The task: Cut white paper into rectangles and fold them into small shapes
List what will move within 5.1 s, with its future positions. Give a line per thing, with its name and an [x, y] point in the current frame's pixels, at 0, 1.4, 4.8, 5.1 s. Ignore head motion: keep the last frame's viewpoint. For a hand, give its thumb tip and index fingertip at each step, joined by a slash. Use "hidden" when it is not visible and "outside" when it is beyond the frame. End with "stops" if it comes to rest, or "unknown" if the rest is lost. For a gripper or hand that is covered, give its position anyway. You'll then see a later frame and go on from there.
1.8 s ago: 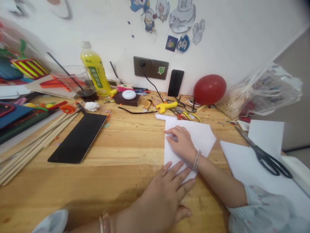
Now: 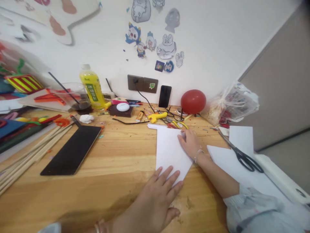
tapered white paper piece: [173, 155] [172, 161] [175, 163] [175, 164]
right hand: [181, 135]/[180, 134] [180, 136]/[180, 133] [210, 178]/[193, 155] [164, 159]/[157, 149]

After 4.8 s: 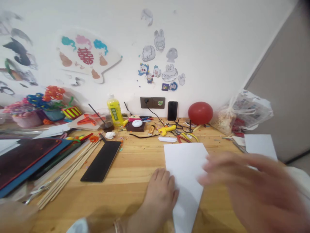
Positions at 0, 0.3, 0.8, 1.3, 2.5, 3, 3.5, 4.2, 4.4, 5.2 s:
left hand: [175, 189]/[174, 181] [178, 195]/[174, 179] [179, 196]/[175, 180] [180, 196]/[175, 179] [178, 194]/[175, 177] [178, 194]/[174, 177] [179, 192]/[174, 177] stops
right hand: [209, 181]/[196, 163] [176, 170]/[169, 160] [174, 164]/[171, 155] [174, 164]/[171, 156] [173, 165]/[171, 157] [176, 161]/[174, 154] [210, 144]/[205, 144] [215, 153]/[208, 151] [215, 155]/[206, 154] [188, 184]/[181, 181]

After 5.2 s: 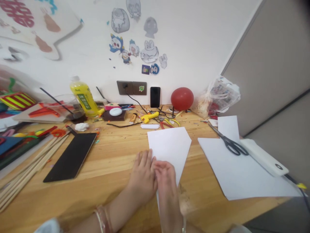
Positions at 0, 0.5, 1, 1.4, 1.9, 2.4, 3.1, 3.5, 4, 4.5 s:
left hand: [159, 174]/[155, 159] [161, 173]/[155, 159] [161, 173]/[156, 159] [161, 173]/[156, 159] [158, 170]/[154, 154] [162, 216]/[159, 164] [165, 224]/[164, 170] [166, 225]/[163, 169] outside/[171, 180] outside/[177, 198]
right hand: [168, 165]/[161, 164] [172, 176]/[164, 190] unknown

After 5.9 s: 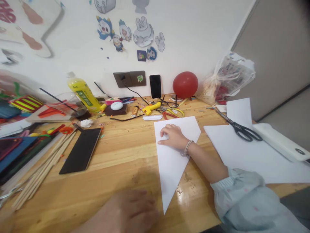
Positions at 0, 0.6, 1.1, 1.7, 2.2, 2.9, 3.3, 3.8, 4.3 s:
tapered white paper piece: [174, 152] [174, 149] [174, 151] [174, 150] [174, 151] [174, 150] [175, 147] [169, 144] [152, 138]
left hand: [154, 232]/[170, 218] [177, 212]/[186, 179] [184, 196]/[189, 169] [192, 178]/[192, 158] [190, 178]/[194, 159] [191, 179]/[194, 159] [192, 178]/[195, 158] [187, 176]/[194, 171] [160, 145]/[170, 148]
right hand: [159, 143]/[162, 138] [159, 142]/[162, 138] [158, 143]/[162, 138] [159, 141]/[162, 136] [183, 120]/[186, 117] [189, 117]/[191, 114] [190, 117]/[190, 115] [194, 131]/[191, 126] [195, 134]/[189, 131]

